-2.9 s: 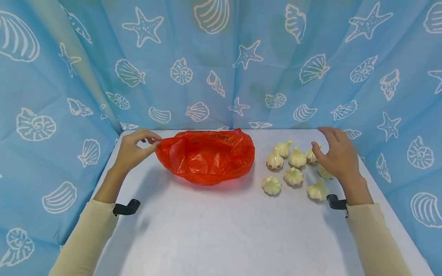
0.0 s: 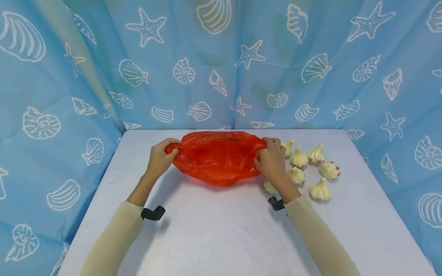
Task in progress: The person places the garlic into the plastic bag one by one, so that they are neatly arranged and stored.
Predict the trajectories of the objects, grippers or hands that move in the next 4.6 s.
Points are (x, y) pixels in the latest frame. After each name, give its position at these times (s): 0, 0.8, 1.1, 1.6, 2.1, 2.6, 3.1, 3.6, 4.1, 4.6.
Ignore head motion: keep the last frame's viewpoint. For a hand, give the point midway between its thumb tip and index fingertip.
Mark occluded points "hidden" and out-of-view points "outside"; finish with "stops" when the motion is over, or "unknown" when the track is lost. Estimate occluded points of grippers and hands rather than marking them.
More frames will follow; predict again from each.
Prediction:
left hand: (184, 145) (183, 142) (186, 141) (192, 145) (198, 159) (202, 160) (203, 161) (214, 158) (211, 158) (209, 157)
right hand: (257, 158) (269, 138) (247, 157) (252, 162) (253, 161) (253, 159) (248, 159) (247, 162) (248, 163) (256, 149)

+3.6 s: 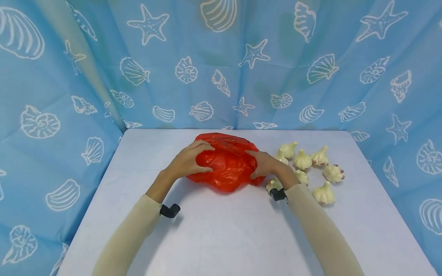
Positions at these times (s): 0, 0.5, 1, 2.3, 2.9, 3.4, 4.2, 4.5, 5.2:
white garlic bulb: (273, 186) (273, 186) (273, 186) (275, 186) (276, 186) (276, 187) (273, 168) (258, 153) (212, 155)
right hand: (249, 164) (251, 165) (260, 150) (273, 182) (275, 181) (278, 181) (278, 164) (264, 149) (217, 150)

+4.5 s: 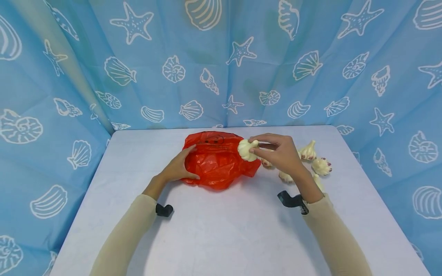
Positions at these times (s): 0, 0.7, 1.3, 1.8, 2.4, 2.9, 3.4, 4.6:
white garlic bulb: (247, 150) (203, 154) (205, 159) (207, 161) stops
right hand: (253, 145) (207, 148) (209, 152) (210, 155) (210, 157) (210, 157) (217, 146) (269, 148)

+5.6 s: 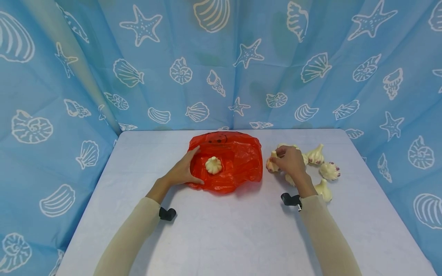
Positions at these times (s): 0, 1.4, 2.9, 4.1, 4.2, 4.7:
white garlic bulb: (273, 163) (245, 134) (231, 164) (230, 163) (229, 162) (233, 162)
left hand: (208, 163) (208, 163) (208, 163) (207, 158) (206, 156) (203, 152)
right hand: (275, 155) (247, 127) (235, 157) (234, 158) (234, 158) (237, 153)

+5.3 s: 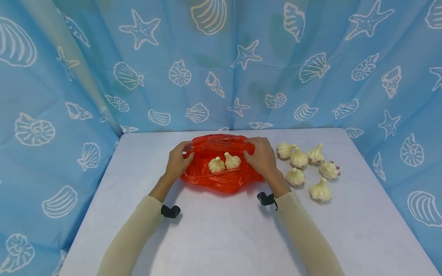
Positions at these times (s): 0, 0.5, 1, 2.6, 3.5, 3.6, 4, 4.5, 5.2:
red plastic bag: (224, 164) (224, 165) (225, 159) (228, 169) (227, 180) stops
left hand: (199, 148) (198, 144) (201, 140) (213, 157) (209, 170) (208, 173) (210, 174) (221, 163) (221, 164)
right hand: (246, 147) (252, 144) (254, 137) (244, 138) (260, 185) (261, 186) (259, 184) stops

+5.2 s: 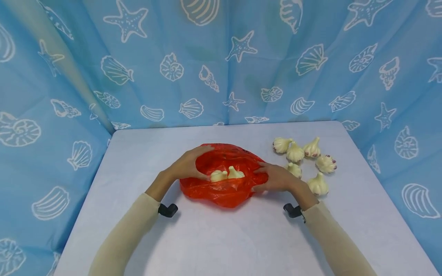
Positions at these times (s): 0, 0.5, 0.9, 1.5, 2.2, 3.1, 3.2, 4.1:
left hand: (217, 162) (216, 162) (214, 167) (210, 173) (208, 171) stops
right hand: (255, 179) (255, 180) (256, 179) (254, 174) (256, 181) (255, 182) (256, 182) (288, 136)

